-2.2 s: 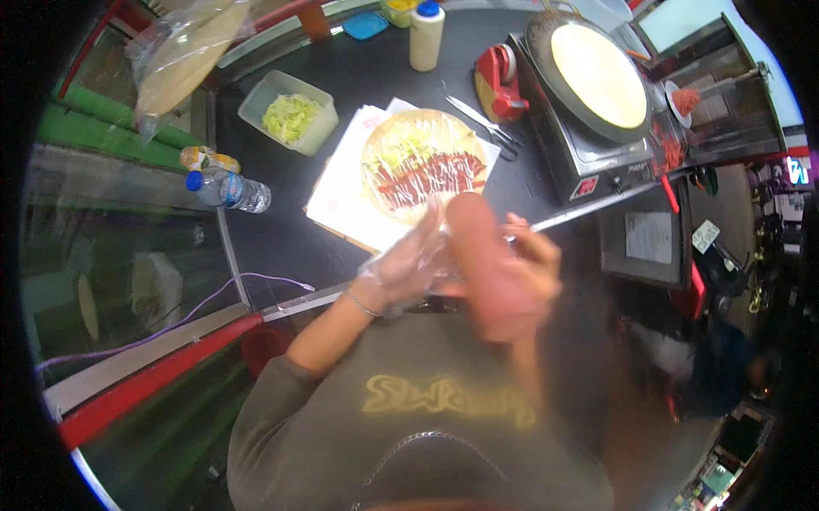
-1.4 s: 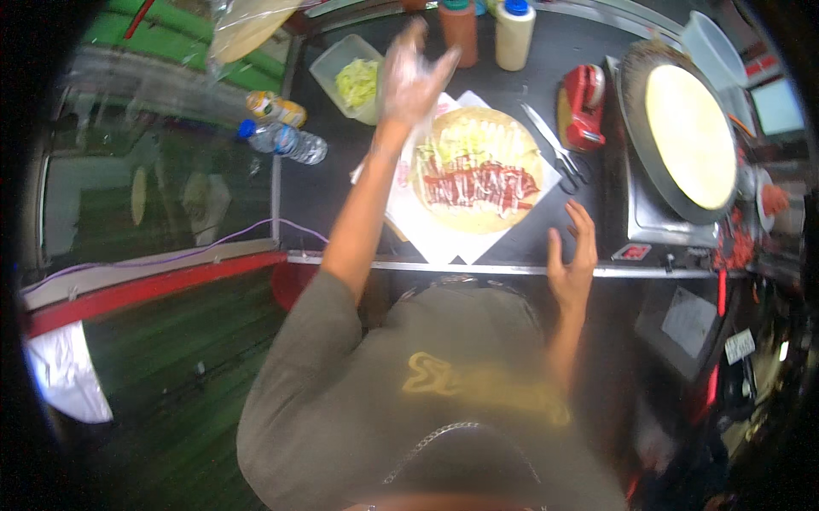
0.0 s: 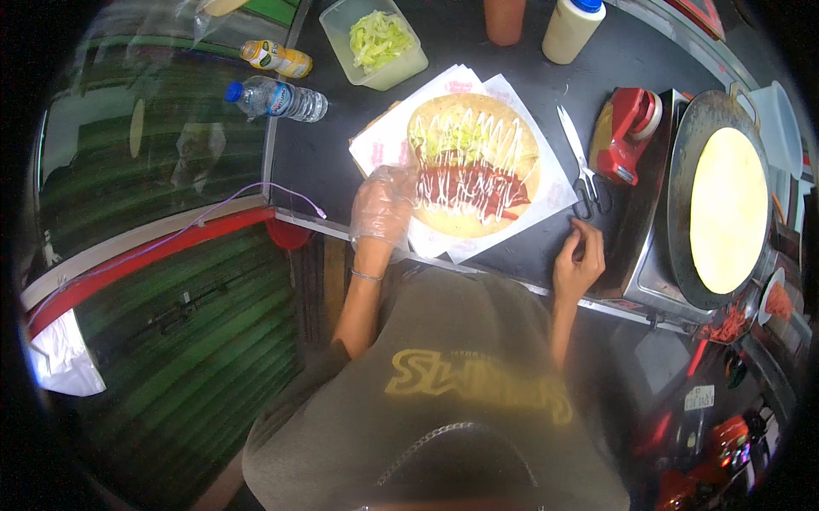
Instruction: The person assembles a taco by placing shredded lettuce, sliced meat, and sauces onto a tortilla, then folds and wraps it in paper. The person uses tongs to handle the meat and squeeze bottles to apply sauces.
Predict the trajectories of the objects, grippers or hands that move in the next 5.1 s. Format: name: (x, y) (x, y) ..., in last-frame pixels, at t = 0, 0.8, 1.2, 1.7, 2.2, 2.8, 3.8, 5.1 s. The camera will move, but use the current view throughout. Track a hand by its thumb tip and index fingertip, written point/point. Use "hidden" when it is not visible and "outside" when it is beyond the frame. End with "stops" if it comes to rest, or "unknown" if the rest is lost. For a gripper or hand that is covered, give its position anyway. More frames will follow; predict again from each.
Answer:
tortilla filled with meat and lettuce: (473, 165) (478, 156) (475, 144) (467, 163) (461, 175) (479, 164) (474, 219) hidden
white wrapping paper with red print: (448, 211) (448, 211) (448, 211) (448, 211) (448, 211) (448, 211) (448, 211) (451, 168)
left hand: (403, 182)/(401, 172) (420, 175)/(412, 166) (419, 154)/(408, 157) (462, 179)/(433, 150) (454, 185)/(451, 169) (472, 187)/(476, 154) (445, 234)/(459, 211) (426, 182)/(426, 170)
right hand: (577, 234)/(575, 222) (569, 177)/(561, 160) (462, 78)/(475, 73) (453, 111)/(449, 107) (455, 142)/(449, 132) (481, 110)/(479, 106) (453, 260)/(449, 248) (472, 184)/(477, 177)

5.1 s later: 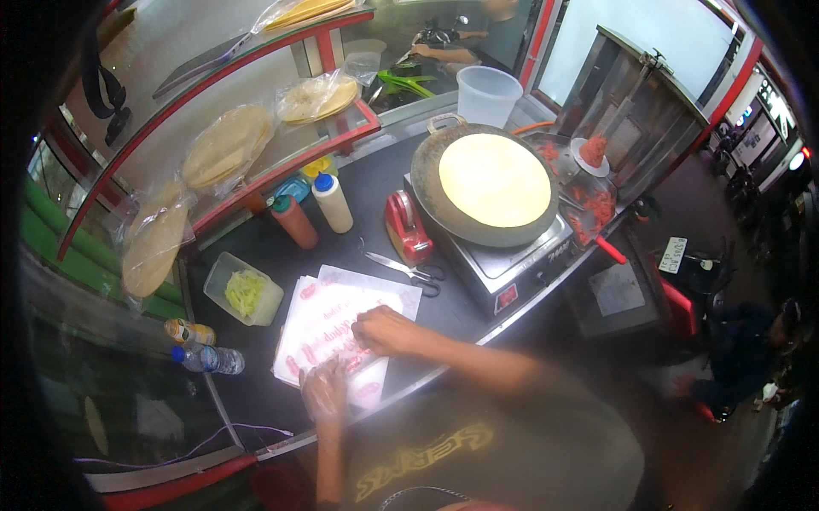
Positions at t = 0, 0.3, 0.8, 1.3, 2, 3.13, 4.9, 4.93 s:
white wrapping paper with red print: (339, 335) (338, 329) (336, 328) (338, 330) (351, 309) (347, 318) (332, 339) (333, 338)
metal tongs: hidden hidden (570, 201) (570, 201) (570, 201) (570, 201) (552, 196) (553, 196)
left hand: (340, 366)/(334, 360) (338, 360)/(330, 353) (348, 376)/(338, 361) (331, 367)/(324, 350) (314, 326)/(308, 323) (308, 362)/(315, 363) (319, 384)/(310, 372) (319, 384)/(310, 372)
right hand: (365, 342)/(365, 336) (357, 349)/(346, 340) (374, 365)/(353, 353) (359, 348)/(348, 339) (330, 357)/(311, 334) (336, 362)/(311, 348) (554, 208)/(554, 192) (556, 206)/(556, 190)

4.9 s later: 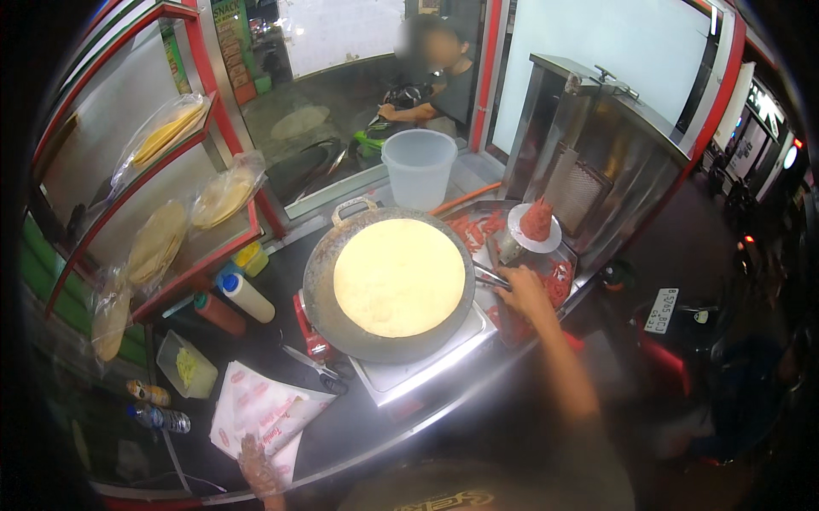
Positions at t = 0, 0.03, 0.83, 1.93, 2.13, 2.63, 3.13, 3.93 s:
plain round tortilla: (399, 277) (399, 277) (365, 264) (384, 303) (384, 303) (389, 279) (397, 284) (389, 273)
metal tongs: (493, 277) (492, 278) (441, 313) (444, 252) (447, 243) (461, 195) (492, 258) hidden
right hand: (496, 290)/(497, 271) (498, 288)/(499, 269) (500, 324)/(460, 303) (477, 263)/(468, 249) (478, 233)/(477, 238) (492, 170)/(466, 162) (525, 257)/(512, 241) (505, 271)/(506, 255)

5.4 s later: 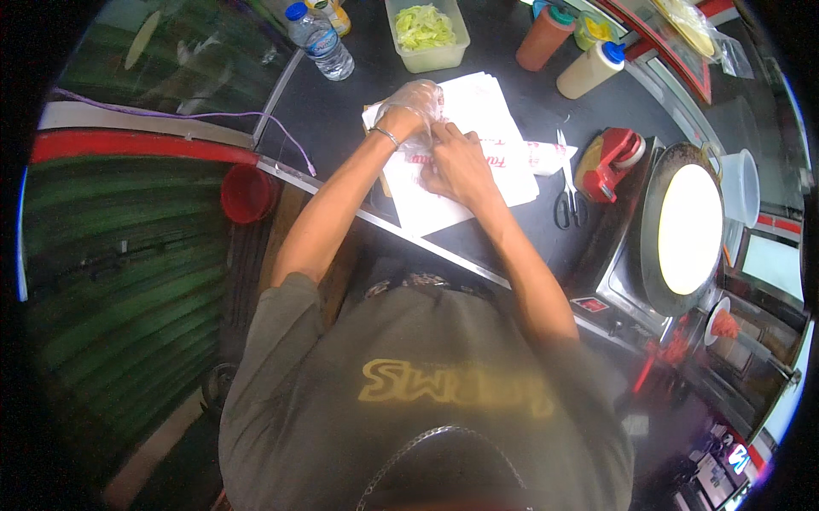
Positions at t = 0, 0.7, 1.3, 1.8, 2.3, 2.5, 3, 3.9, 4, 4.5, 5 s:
white wrapping paper with red print: (484, 153) (465, 135) (495, 144) (479, 138) (480, 137) (474, 142) (468, 139) (509, 137) (481, 146) (480, 136) (512, 79)
left hand: (436, 117)/(433, 107) (421, 137)/(417, 130) (450, 155)/(458, 128) (421, 150)/(440, 125) (424, 152)/(443, 134) (429, 155)/(447, 138) (425, 153)/(445, 144) (475, 177)/(476, 147) (481, 176)/(482, 146) (490, 164)/(487, 133) (480, 84)/(479, 77)
right hand: (434, 169)/(437, 148) (475, 145)/(461, 125) (523, 178)/(533, 156) (604, 186)/(596, 178) (579, 198)/(577, 195) (569, 206)/(573, 205) (459, 134)/(470, 148) (460, 150)/(498, 121) (451, 156)/(484, 122) (471, 144)/(487, 121) (513, 108)/(526, 115)

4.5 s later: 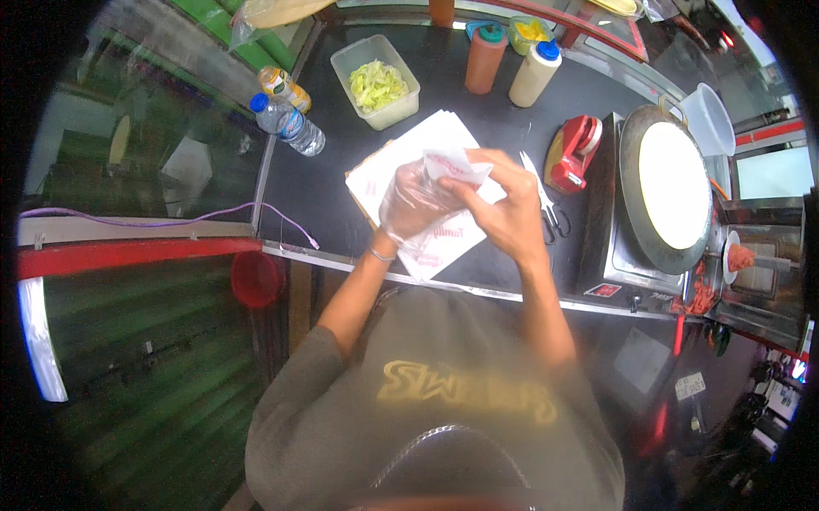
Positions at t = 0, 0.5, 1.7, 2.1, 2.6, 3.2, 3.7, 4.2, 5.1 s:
white wrapping paper with red print: (450, 176) (461, 115) (453, 165) (459, 165) (462, 164) (461, 152) (544, 19) outside outside
left hand: (470, 196)/(459, 168) (439, 127)/(436, 120) (436, 213)/(434, 211) (438, 212)/(435, 212) (441, 210)/(440, 210) (441, 204)/(439, 207) (409, 192)/(419, 192) (403, 193)/(413, 197) (609, 291)/(594, 293)
right hand: (447, 185)/(454, 160) (474, 140)/(487, 141) (555, 197)/(551, 193) (460, 199)/(471, 181) (455, 203)/(462, 187) (450, 180)/(478, 142) (540, 30)/outside (474, 130)/(473, 115) (673, 309)/(672, 309)

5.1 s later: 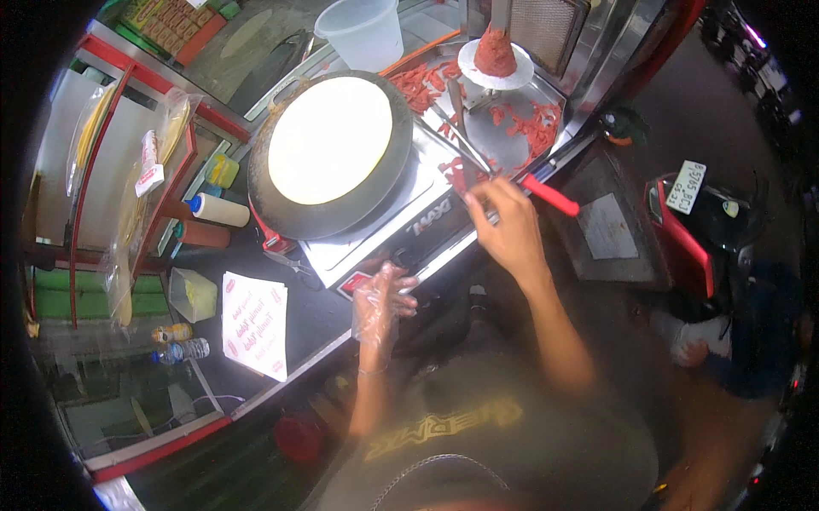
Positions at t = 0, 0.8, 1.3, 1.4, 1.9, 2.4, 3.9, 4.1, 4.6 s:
metal tongs: (458, 141) (468, 161) (587, 160) (607, 168) (576, 178) (465, 105) hidden hidden hidden
long metal spatula: (457, 109) (457, 109) (457, 109) (459, 117) (441, 97) (407, 87) (470, 120) (477, 127) (490, 131)
long knife with red handle: (531, 184) (531, 184) (531, 184) (531, 184) (531, 184) (531, 184) (599, 201) (552, 151) (535, 100)
left hand: (390, 269)/(400, 275) (433, 278)/(421, 275) (490, 181)/(481, 173) (481, 176)/(473, 169) (451, 111)/(424, 111) (407, 148)/(391, 137) (490, 168)/(468, 155) (503, 182)/(478, 165) (521, 181)/(493, 167)
right hand: (464, 205)/(471, 203) (471, 145)/(473, 132) (622, 210)/(615, 184) (633, 216)/(630, 190) (592, 203)/(588, 174) (471, 127)/(477, 110) (657, 256)/(659, 248) (609, 231)/(607, 204) (569, 157)/(563, 125)

